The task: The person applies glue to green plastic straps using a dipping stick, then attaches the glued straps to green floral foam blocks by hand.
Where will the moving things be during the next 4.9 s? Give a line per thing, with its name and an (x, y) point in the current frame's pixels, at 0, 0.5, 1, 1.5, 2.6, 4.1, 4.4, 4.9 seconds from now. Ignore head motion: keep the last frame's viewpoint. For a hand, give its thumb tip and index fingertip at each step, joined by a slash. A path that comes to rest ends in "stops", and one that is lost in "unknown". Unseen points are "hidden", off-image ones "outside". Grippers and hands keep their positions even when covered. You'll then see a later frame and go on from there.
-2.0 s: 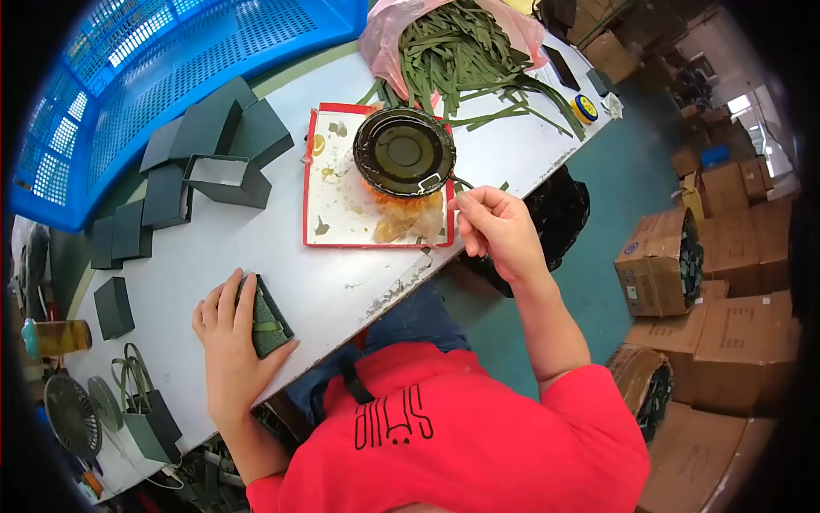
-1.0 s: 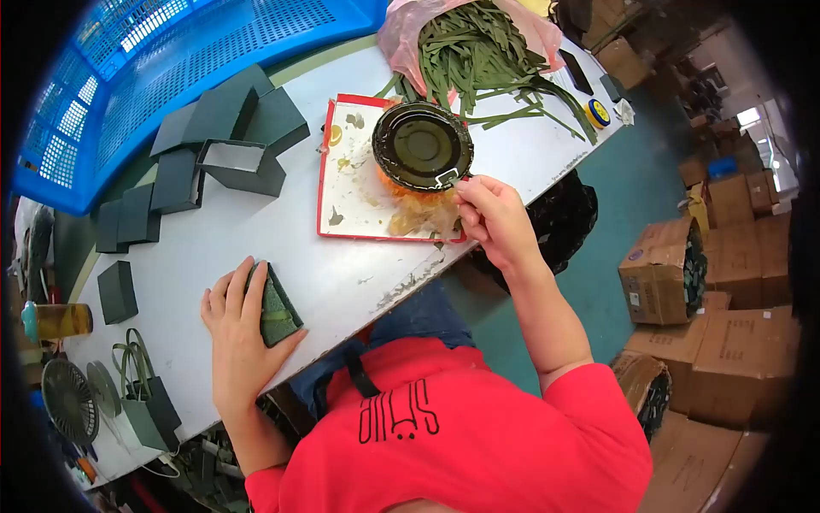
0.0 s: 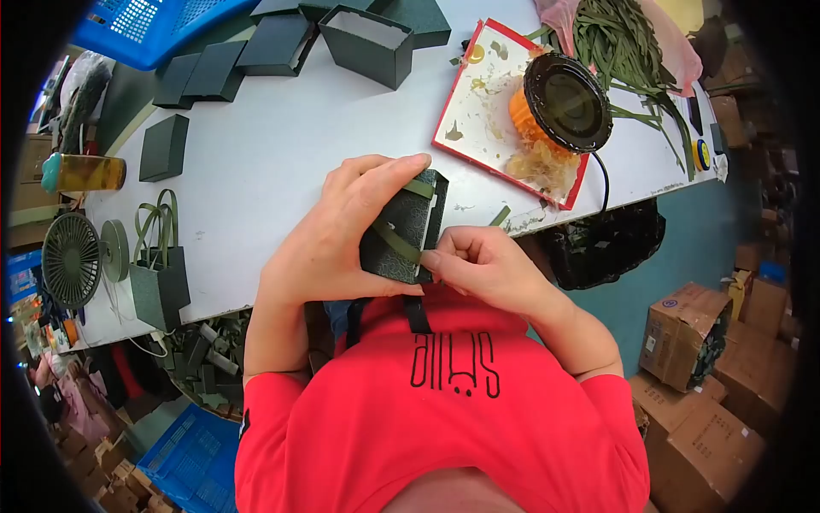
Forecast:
dark green box: (405, 228) (412, 232) (417, 212) (366, 218) (446, 231) (437, 249) stops
green strap: (496, 221) (437, 256) (459, 244) (479, 227) (548, 225) (503, 288) (485, 279) (477, 274)
left hand: (408, 284)/(422, 162) (412, 275)/(437, 179) (430, 262)/(424, 144) (384, 269)/(350, 151) (443, 283)/(471, 176) (438, 302)/(468, 190) (438, 296)/(472, 196) (437, 293)/(471, 191)
right hand: (425, 259)/(444, 279) (427, 259)/(442, 278) (453, 259)/(420, 264) (569, 206)/(553, 189) (595, 150)/(582, 168) (468, 223)/(481, 244) (468, 222)/(481, 242) (463, 217)/(461, 239)

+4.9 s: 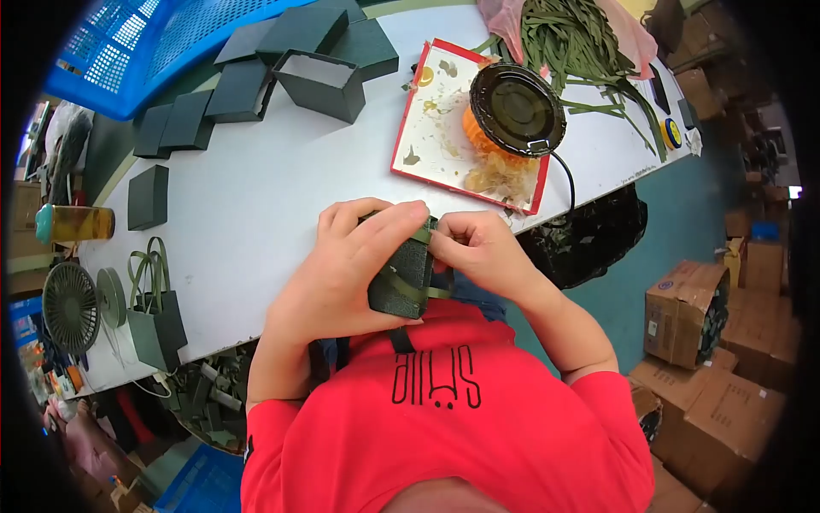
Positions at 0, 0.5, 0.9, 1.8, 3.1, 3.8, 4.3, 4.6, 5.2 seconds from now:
dark green box: (402, 269) (274, 238) (119, 321) (136, 340) stops
dark green box: (320, 86) (320, 86) (320, 86) (320, 86) (268, 206) (310, 216) (311, 219) (320, 219) (325, 219)
green strap: (443, 290) (320, 197) (115, 269) (114, 300) hidden hidden hidden hidden hidden
green strap: hidden hidden hidden hidden hidden (554, 90) (555, 93) (601, 145) (545, 172)
left hand: (408, 312)/(422, 213) (312, 270)/(262, 194) (138, 305)/(88, 306) (225, 254)/(208, 242) (271, 249)/(284, 164) (335, 248)/(314, 165) (332, 256)/(298, 174) (338, 259)/(311, 174) (340, 257)/(316, 173)
right hand: (424, 238)/(427, 258) (474, 212)/(467, 207) (458, 224)/(460, 221) (430, 252)/(432, 248) (617, 216)/(636, 186) (572, 97)/(569, 87) (559, 87)/(558, 80) (601, 114)/(595, 114) (563, 160)/(553, 160)

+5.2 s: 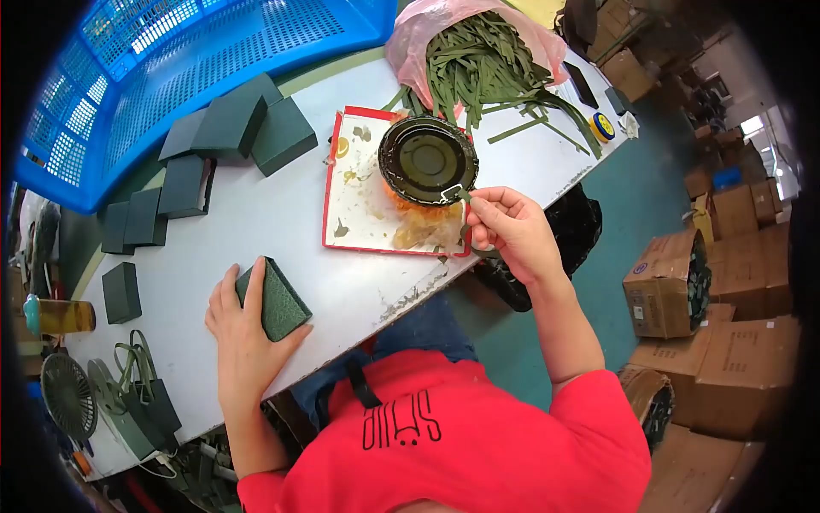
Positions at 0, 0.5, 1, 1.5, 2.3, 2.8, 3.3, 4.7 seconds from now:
dark green box: (275, 300) (275, 301) (275, 301) (286, 310) (293, 340) (298, 345) (287, 321) (317, 326)
green strap: (464, 215) (467, 229) (467, 231) (422, 276) (360, 343) (356, 335) (353, 326) (395, 312)
right hand: (478, 200)/(471, 201) (470, 194)/(473, 205) (467, 189)/(476, 204) (425, 278)/(433, 282) (351, 348)/(371, 348) (355, 353)/(378, 358) (386, 306)/(380, 299) (442, 272)/(420, 265)

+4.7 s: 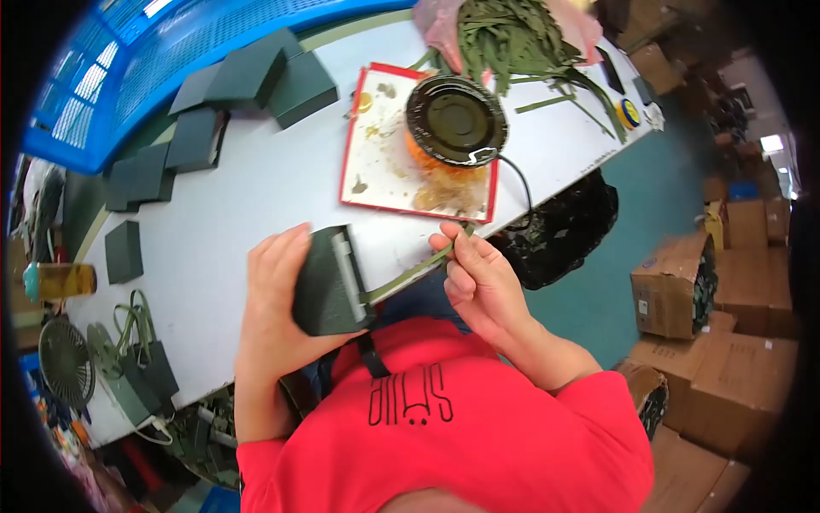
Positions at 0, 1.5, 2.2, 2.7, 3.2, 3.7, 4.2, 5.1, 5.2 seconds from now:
dark green box: (332, 282) (355, 285) (351, 301) (356, 308) (342, 292) (358, 304) (369, 309) (215, 250) (182, 253)
green strap: (413, 274) (443, 249) (393, 321) (402, 327) (410, 268) (400, 322) (410, 328) hidden hidden
green strap: (543, 104) (543, 104) (543, 104) (543, 104) (543, 104) (543, 104) (543, 104) (591, 187) hidden
left hand: (354, 321)/(311, 232) (368, 323)/(345, 241) (367, 339)/(348, 245) (368, 340)/(361, 255) (355, 330)/(335, 237) (360, 341)/(362, 252) (367, 343)/(374, 267) (187, 263)/(181, 278) (176, 266)/(167, 298)
right hand: (464, 236)/(441, 228) (488, 160)/(496, 175) (391, 271)/(405, 277) (387, 279)/(412, 287) (411, 228)/(403, 236) (388, 272)/(398, 267) (405, 274)/(407, 279) (599, 197)/(602, 193) (592, 210)/(597, 200)

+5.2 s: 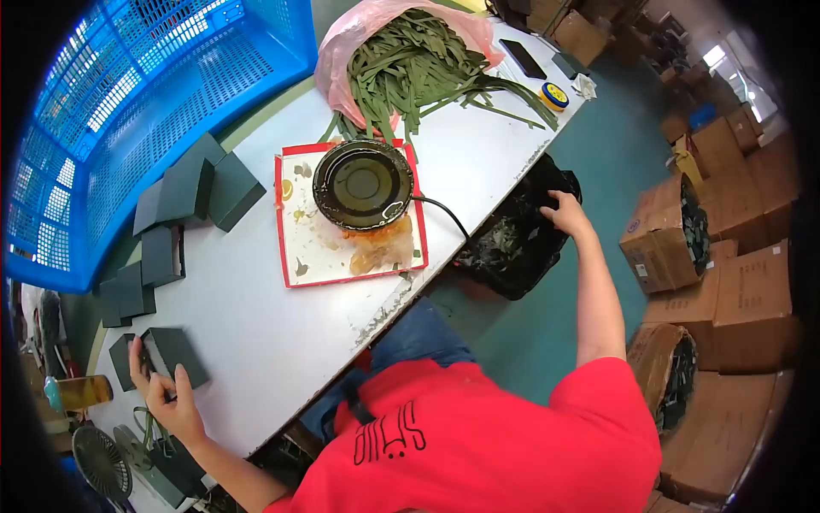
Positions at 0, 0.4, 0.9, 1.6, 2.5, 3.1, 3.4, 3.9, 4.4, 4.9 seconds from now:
dark green box: (174, 358) (213, 353) (225, 357) (223, 342) (237, 346) (243, 348) (265, 345) (263, 345) stops
green strap: hidden hidden (224, 367) (223, 346) (234, 348) (236, 350) (260, 352) (261, 352) (261, 352) (260, 362)
bunch of green straps: (519, 92) (519, 92) (456, 100) (427, 105) (469, 125) stops
green strap: hidden hidden hidden hidden hidden (468, 210) (432, 241) (425, 295) (395, 218) (397, 238)
left hand: (173, 370)/(172, 397) (243, 386)/(219, 333) (245, 383)/(200, 321) (246, 360)/(192, 314) (260, 362)/(208, 315) (262, 362)/(217, 313) (288, 362)/(240, 309) (284, 364)/(236, 311) (285, 365)/(238, 312) (291, 371)/(238, 316)
right hand: (546, 206)/(548, 195) (513, 108)/(518, 81) (452, 114)/(444, 105) (407, 72)/(410, 55) (478, 184)/(467, 173) (478, 225)/(479, 222) (436, 250)/(434, 252) (399, 225)/(400, 237) (395, 217)/(409, 231) (399, 243)/(406, 252)

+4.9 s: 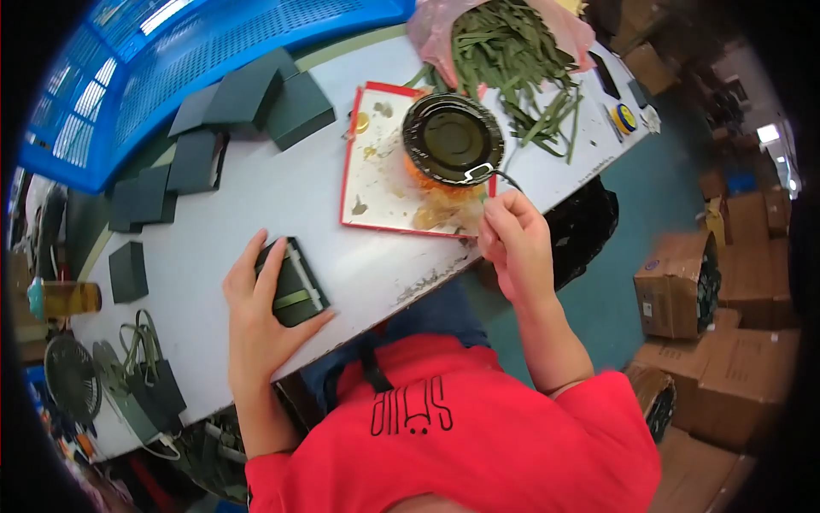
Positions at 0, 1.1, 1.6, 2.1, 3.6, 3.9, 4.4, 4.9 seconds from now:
dark green box: (293, 282) (326, 315) (302, 292) (304, 306) (359, 306) (364, 306) (352, 308) (355, 321)
green strap: (291, 299) (320, 333) (299, 319) (298, 335) (352, 332) (357, 332) (347, 334) (345, 345)
green strap: (484, 201) (361, 325) (356, 305) (389, 298) (456, 257) (464, 252) (441, 305) (415, 339)
left hand: (322, 316)/(281, 242) (351, 348)/(329, 261) (336, 329)/(276, 239) (343, 346)/(273, 251) (380, 345)/(354, 256) (381, 349)/(362, 255) (378, 351)/(348, 254) (380, 367)/(353, 262)
right hand: (486, 207)/(488, 218) (351, 329)/(374, 340) (384, 330)/(381, 334) (442, 262)/(419, 253) (488, 177)/(487, 196) (486, 176)/(489, 197) (470, 221)/(476, 238) (381, 287)/(397, 300)

